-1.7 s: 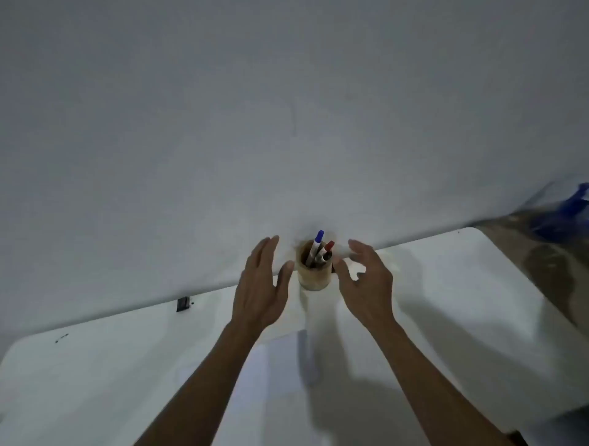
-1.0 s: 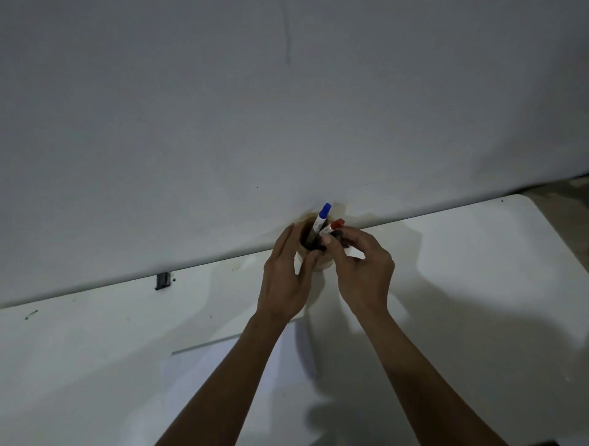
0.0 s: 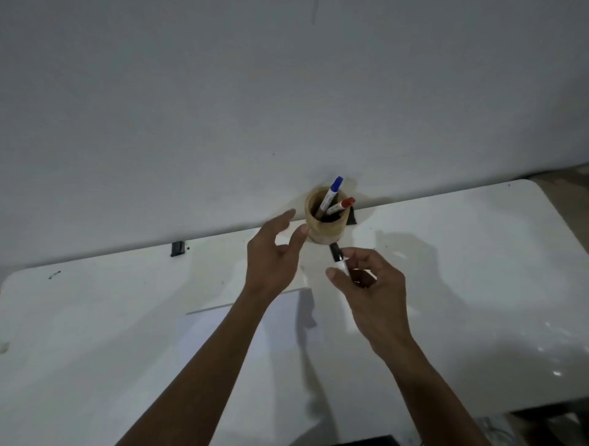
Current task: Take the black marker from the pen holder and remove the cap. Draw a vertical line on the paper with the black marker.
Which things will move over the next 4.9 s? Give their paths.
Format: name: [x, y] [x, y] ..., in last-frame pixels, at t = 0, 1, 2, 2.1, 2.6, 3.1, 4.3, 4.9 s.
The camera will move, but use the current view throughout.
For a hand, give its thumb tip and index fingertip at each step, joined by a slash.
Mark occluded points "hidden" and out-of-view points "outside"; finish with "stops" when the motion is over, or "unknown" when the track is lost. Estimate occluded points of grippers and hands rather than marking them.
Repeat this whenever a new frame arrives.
black marker: [343, 268] [162, 375] [210, 326] [208, 327] [205, 311] [205, 313] [187, 300] [188, 306]
black marker cap: [336, 251] [135, 386] [143, 316] [143, 318] stops
left hand: [303, 226]/[293, 210] [123, 388]/[132, 394] [142, 322]/[144, 317] [147, 322]/[139, 307] [185, 359]/[179, 333] [187, 359]/[176, 334] [166, 342]/[154, 317] [142, 336]/[131, 324]
right hand: [328, 271]/[339, 255] [152, 374]/[152, 373] [200, 329]/[205, 321] [194, 335]/[201, 324] [186, 321]/[192, 314] [183, 318]/[193, 315] [161, 305]/[173, 304] [175, 311]/[174, 304]

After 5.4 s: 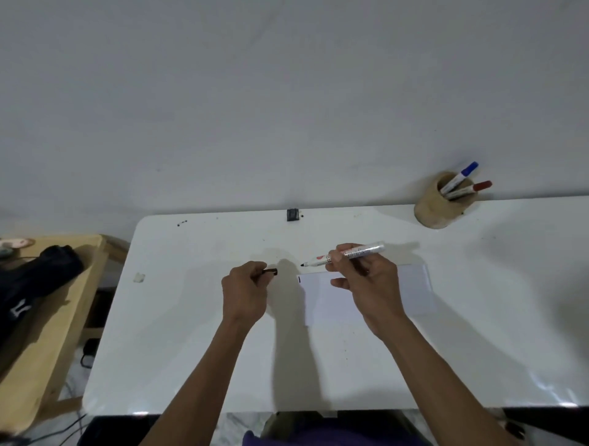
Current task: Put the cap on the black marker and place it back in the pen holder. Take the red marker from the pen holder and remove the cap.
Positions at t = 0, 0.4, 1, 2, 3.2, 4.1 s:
black marker: [343, 256] [337, 264] [413, 256] [487, 220] [453, 185] [457, 185]
black marker cap: [271, 271] [286, 279] [365, 269] [498, 200] [471, 167] [477, 171]
red marker: [465, 191] [465, 191] [465, 191] [465, 191] [465, 191] [506, 178]
red marker cap: [482, 186] [482, 186] [482, 186] [482, 186] hidden [534, 165]
left hand: [266, 273]/[266, 269] [280, 285]/[284, 279] [358, 273]/[367, 268] [474, 208]/[475, 192] [469, 203]/[456, 172] [465, 203]/[455, 172]
right hand: [335, 254]/[336, 252] [328, 263]/[327, 262] [413, 255]/[410, 252] [490, 224]/[498, 203] [474, 165]/[470, 162] [531, 168]/[534, 163]

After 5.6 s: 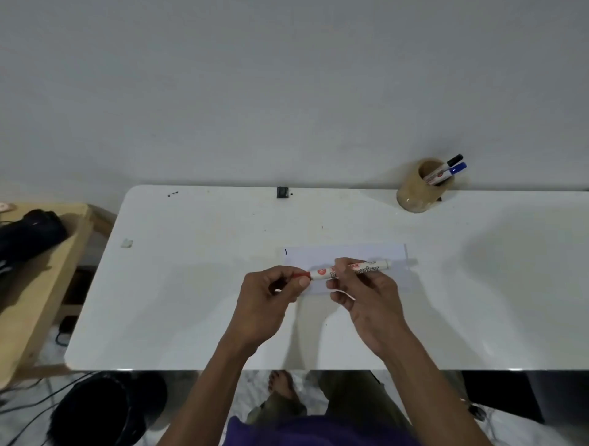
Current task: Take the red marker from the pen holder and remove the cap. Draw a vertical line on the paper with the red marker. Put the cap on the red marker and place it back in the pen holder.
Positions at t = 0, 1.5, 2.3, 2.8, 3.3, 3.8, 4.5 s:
red marker: [345, 269] [329, 242] [320, 246] [320, 248] [321, 248] [355, 224] [360, 213]
red marker cap: [303, 276] [269, 229] [269, 229] [269, 229] [269, 229] [269, 229] [278, 226]
left hand: [303, 279]/[307, 276] [295, 279]/[287, 262] [293, 281]/[281, 262] [294, 281]/[281, 261] [293, 281]/[281, 262] [280, 264]/[271, 250] [276, 230]/[278, 227]
right hand: [339, 267]/[333, 265] [305, 245]/[311, 241] [298, 247]/[304, 247] [297, 250]/[305, 249] [298, 251]/[305, 251] [330, 228]/[337, 218] [353, 211]/[351, 208]

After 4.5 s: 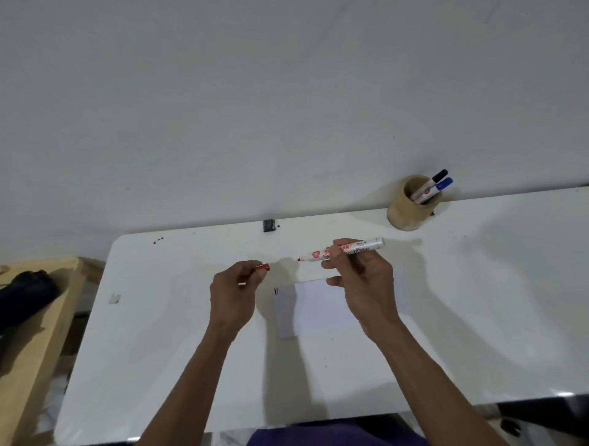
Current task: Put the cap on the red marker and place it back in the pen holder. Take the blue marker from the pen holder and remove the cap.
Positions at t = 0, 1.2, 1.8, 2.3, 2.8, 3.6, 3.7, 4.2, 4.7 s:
red marker: [342, 250] [332, 305] [392, 260] [477, 161] [433, 175] [427, 190] stops
red marker cap: [263, 267] [279, 315] [383, 248] [512, 134] [451, 158] [441, 178] stops
blue marker: [430, 193] [430, 193] [430, 193] [430, 193] [430, 193] [431, 196] [430, 197] [515, 180] [375, 271]
blue marker cap: [445, 183] [445, 183] [445, 183] hidden hidden [451, 185] [450, 185] [552, 136] [374, 263]
left hand: [261, 271]/[263, 268] [274, 318]/[281, 314] [379, 243]/[376, 244] [429, 207]/[397, 182] [438, 202]/[427, 175] [435, 201]/[433, 172] [434, 202]/[428, 173] [434, 200]/[398, 179] [364, 254]/[369, 253]
right hand: [335, 248]/[333, 245] [323, 305]/[321, 304] [394, 270]/[391, 252] [484, 157]/[523, 126] [442, 163]/[456, 152] [444, 187]/[449, 188] [444, 186]/[448, 188] [543, 135]/[541, 137] [368, 277]/[376, 247]

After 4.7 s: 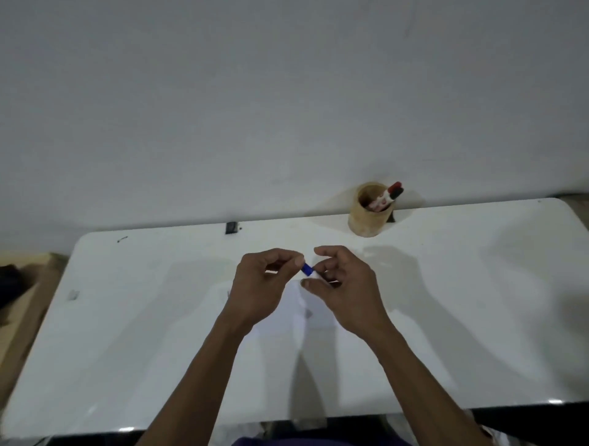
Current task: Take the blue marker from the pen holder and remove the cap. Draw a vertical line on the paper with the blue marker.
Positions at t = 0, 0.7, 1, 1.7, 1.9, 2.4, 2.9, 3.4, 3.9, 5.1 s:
blue marker: [315, 277] [251, 326] [253, 317] [284, 283] [283, 284] [265, 282] [266, 287] [266, 287] [266, 288] [275, 270]
blue marker cap: [307, 269] [202, 334] [210, 332] [205, 280] stops
left hand: [298, 260]/[304, 260] [207, 333]/[209, 334] [209, 327]/[216, 336] [204, 283]/[206, 278] [206, 286]/[201, 266] [236, 325]/[228, 306] [234, 324]/[226, 302] [235, 324]/[226, 301] [236, 323]/[227, 300] [204, 278]/[204, 279]
right hand: [303, 283]/[314, 254] [249, 326]/[263, 312] [241, 313]/[238, 317] [270, 281]/[270, 283] [261, 290]/[270, 285] [239, 290]/[245, 286] [242, 290]/[251, 290] [242, 290]/[250, 289] [241, 293]/[250, 292] [255, 276]/[263, 268]

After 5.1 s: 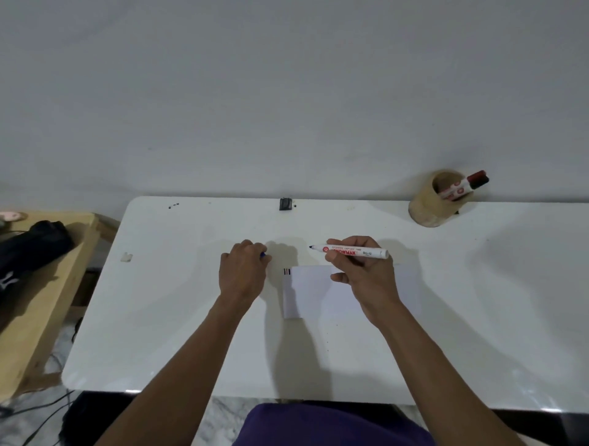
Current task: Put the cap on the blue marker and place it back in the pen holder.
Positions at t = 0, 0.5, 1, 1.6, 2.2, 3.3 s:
blue marker: [350, 251] [331, 250] [310, 280] [348, 279] [469, 219] [465, 180]
blue marker cap: [262, 255] [264, 267] [263, 293] [300, 272] [477, 185] hidden
left hand: [263, 253]/[260, 253] [262, 271]/[266, 267] [261, 296]/[265, 292] [296, 276]/[304, 270] [444, 203]/[442, 177] [466, 202]/[452, 169]
right hand: [329, 255]/[340, 247] [321, 246]/[321, 248] [299, 279]/[302, 274] [369, 275]/[370, 278] [457, 229]/[496, 172] [477, 163]/[478, 166]

